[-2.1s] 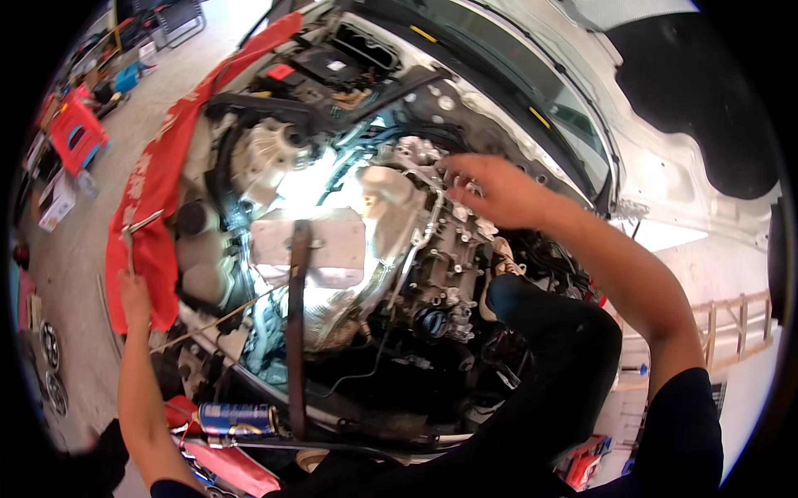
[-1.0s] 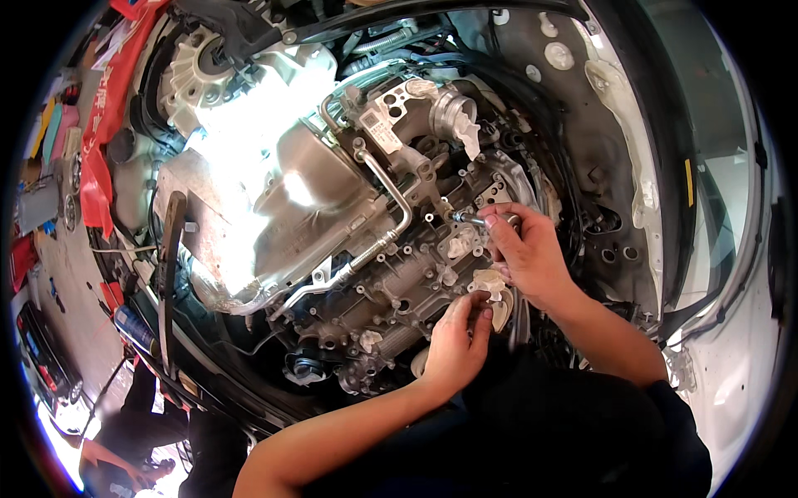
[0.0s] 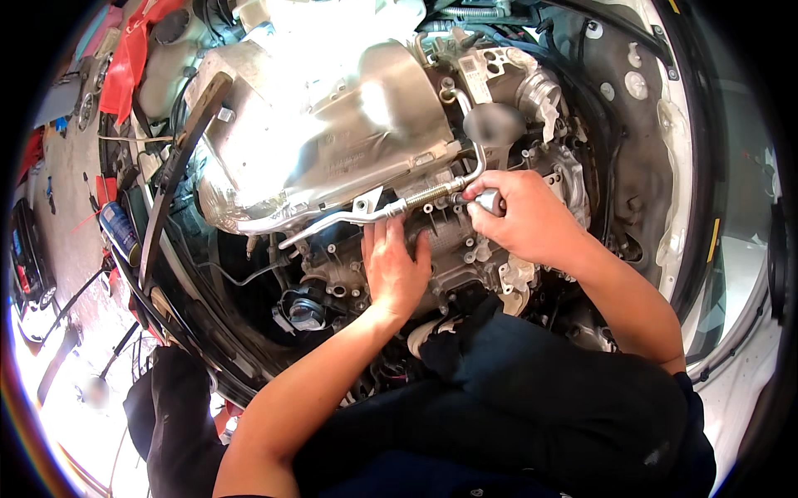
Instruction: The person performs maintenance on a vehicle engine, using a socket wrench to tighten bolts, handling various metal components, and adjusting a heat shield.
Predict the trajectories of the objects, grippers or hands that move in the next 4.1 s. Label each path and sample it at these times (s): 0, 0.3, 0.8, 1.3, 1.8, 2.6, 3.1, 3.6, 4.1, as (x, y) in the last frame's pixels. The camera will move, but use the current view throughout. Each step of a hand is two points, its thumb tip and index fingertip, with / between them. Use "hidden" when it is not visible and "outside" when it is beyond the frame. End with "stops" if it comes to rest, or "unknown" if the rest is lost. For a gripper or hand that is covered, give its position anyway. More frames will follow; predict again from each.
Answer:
chrome ratchet wrench with socket extension: (490, 200) (488, 202) (472, 197) (511, 231) (513, 212) (461, 191) (474, 189) (554, 241) (506, 257)
left hand: (418, 233)/(401, 214) (423, 251)/(400, 218) (449, 292)/(441, 254) (453, 216)/(445, 198) (455, 214)/(446, 202) (448, 206)/(425, 204) (451, 203)/(435, 201) (440, 205)/(433, 195) (447, 201)/(435, 198)
right hand: (477, 214)/(474, 201) (466, 206)/(482, 195) (462, 205)/(467, 171) (530, 294)/(535, 251) (552, 212)/(585, 188) (488, 197)/(482, 175) (502, 206)/(499, 182) (539, 260)/(543, 249) (498, 276)/(494, 264)

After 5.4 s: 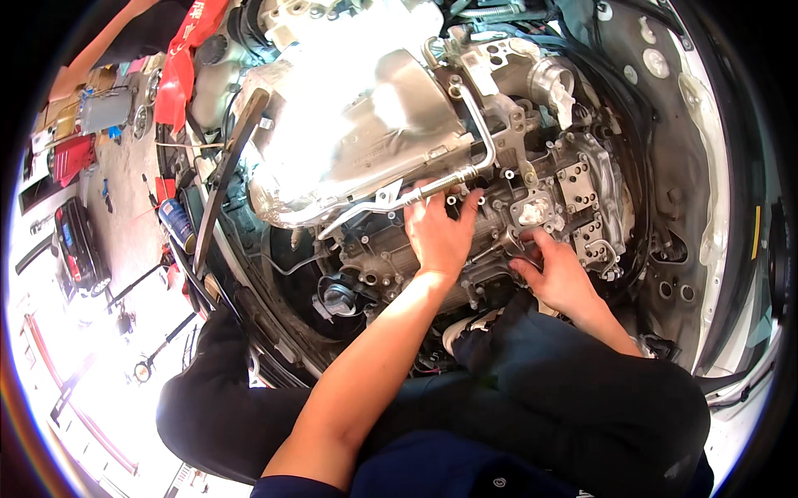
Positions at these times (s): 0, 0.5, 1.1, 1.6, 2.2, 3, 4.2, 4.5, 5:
chrome ratchet wrench with socket extension: (521, 249) (521, 251) (526, 258) (508, 253) (497, 262) (527, 239) (530, 238) stops
left hand: (473, 195)/(456, 195) (472, 194)/(456, 195) (472, 196)/(459, 191) (475, 194)/(460, 186) (478, 195)/(469, 185) (481, 192)/(468, 186) (474, 194)/(461, 190) stops
right hand: (516, 265)/(525, 242) (516, 264)/(525, 246) (527, 271)/(536, 285) (520, 268)/(530, 252) (516, 277)/(513, 255) (544, 262)/(540, 239) (547, 262)/(545, 236) stops

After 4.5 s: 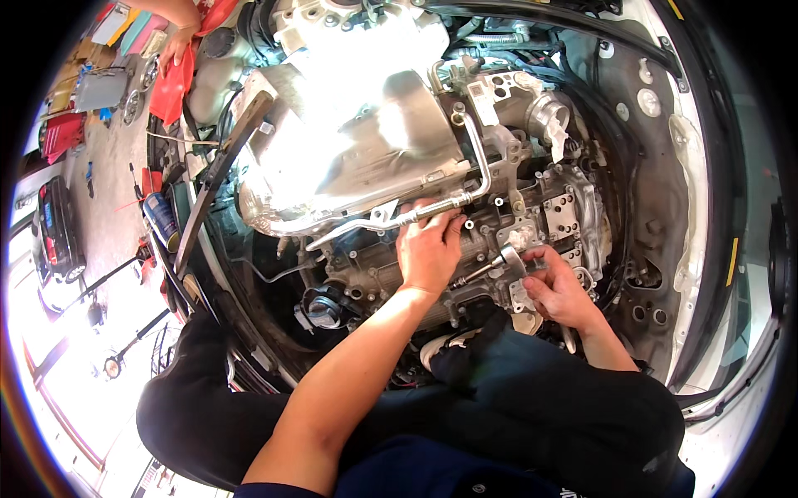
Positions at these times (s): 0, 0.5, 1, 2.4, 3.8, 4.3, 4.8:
chrome ratchet wrench with socket extension: (512, 260) (517, 258) (516, 255) (575, 227) (577, 240) (570, 242) (569, 242)
right hand: (526, 283)/(525, 262) (527, 279)/(526, 262) (526, 278)/(525, 259) (578, 260)/(591, 233) (575, 272)/(591, 250) (570, 273)/(584, 250) (567, 274)/(578, 257)

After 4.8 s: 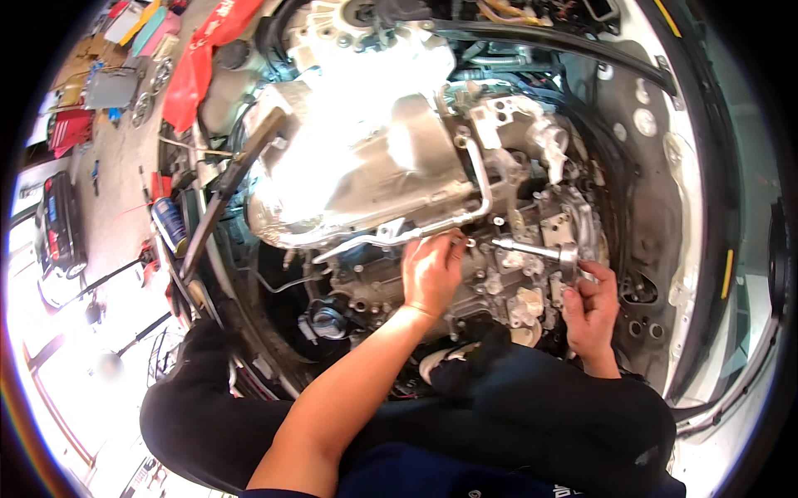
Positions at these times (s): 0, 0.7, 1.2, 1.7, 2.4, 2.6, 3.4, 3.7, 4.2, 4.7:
chrome ratchet wrench with socket extension: (567, 260) (365, 282) (370, 288) (384, 296) (374, 290) (386, 280) (374, 287) (365, 283) (362, 294) (409, 257)
left hand: (464, 246)/(458, 239) (349, 285)/(355, 281) (368, 275)/(378, 278) (386, 275)/(396, 274) (361, 282)/(368, 282) (358, 283)/(361, 266) (345, 280)/(349, 283) (344, 286)/(352, 273) (354, 284)/(354, 273) (408, 259)/(415, 268)
right hand: (565, 291)/(576, 274) (390, 310)/(363, 265) (376, 318)/(382, 282) (376, 313)/(392, 285) (372, 300)/(382, 296) (360, 304)/(371, 284) (392, 256)/(405, 269) (377, 273)/(389, 268) (360, 305)/(369, 290) (396, 264)/(416, 281)

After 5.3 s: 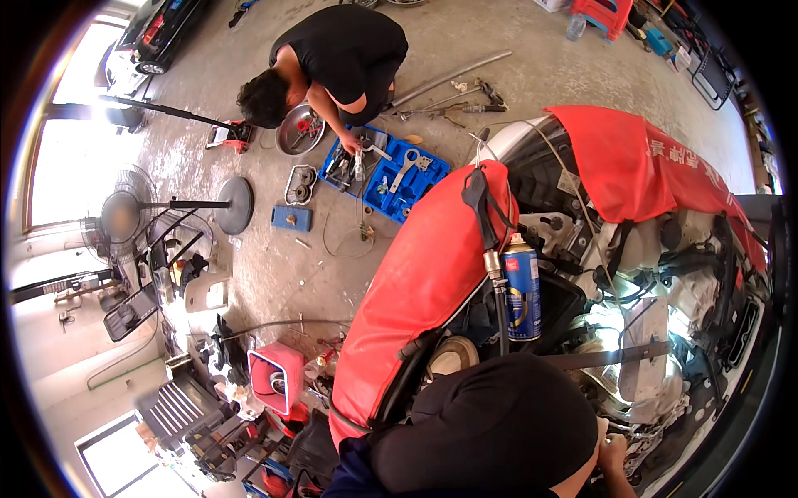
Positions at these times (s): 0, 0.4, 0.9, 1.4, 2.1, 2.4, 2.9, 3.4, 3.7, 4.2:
chrome ratchet wrench with socket extension: (620, 436) (621, 434) hidden hidden hidden hidden hidden (634, 434) (598, 433) (618, 423)
left hand: (585, 401)/(582, 407) (586, 396)/(582, 402) (584, 392)/(582, 397) (578, 383)/(576, 388) (584, 380)/(581, 383) (591, 382)/(588, 385) (595, 383)/(592, 386) (593, 395)/(589, 398) (591, 413)/(587, 419) (574, 412)/(575, 415)

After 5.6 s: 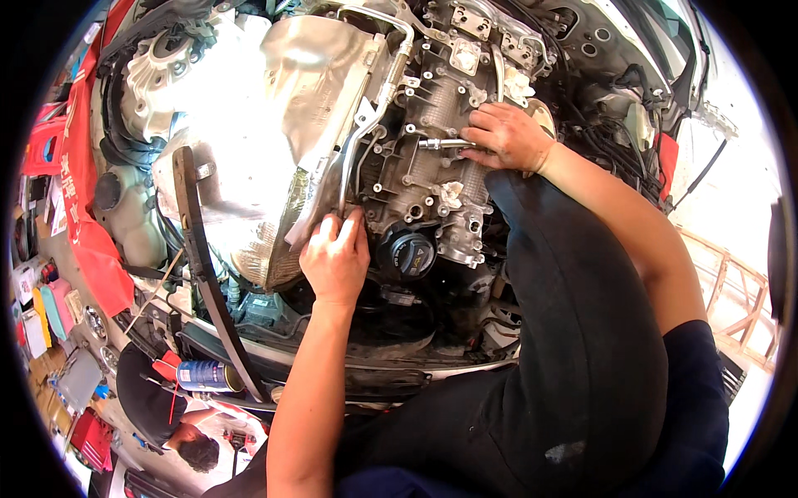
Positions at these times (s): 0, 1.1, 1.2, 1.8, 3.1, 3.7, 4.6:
chrome ratchet wrench with socket extension: (474, 141) (473, 141) (472, 141) (474, 141) (473, 141) (474, 141) (445, 144)
left hand: (363, 218)/(355, 213) (361, 217)/(355, 216) (360, 216)/(354, 215) (366, 215)/(356, 212) (366, 216)/(355, 209) (367, 214)/(355, 206) (360, 224)/(360, 239)
right hand: (467, 151)/(466, 135) (466, 152)/(469, 133) (466, 152)/(468, 133) (467, 152)/(469, 133) (468, 153)/(468, 134) (468, 153)/(469, 134) (436, 172)/(428, 153)

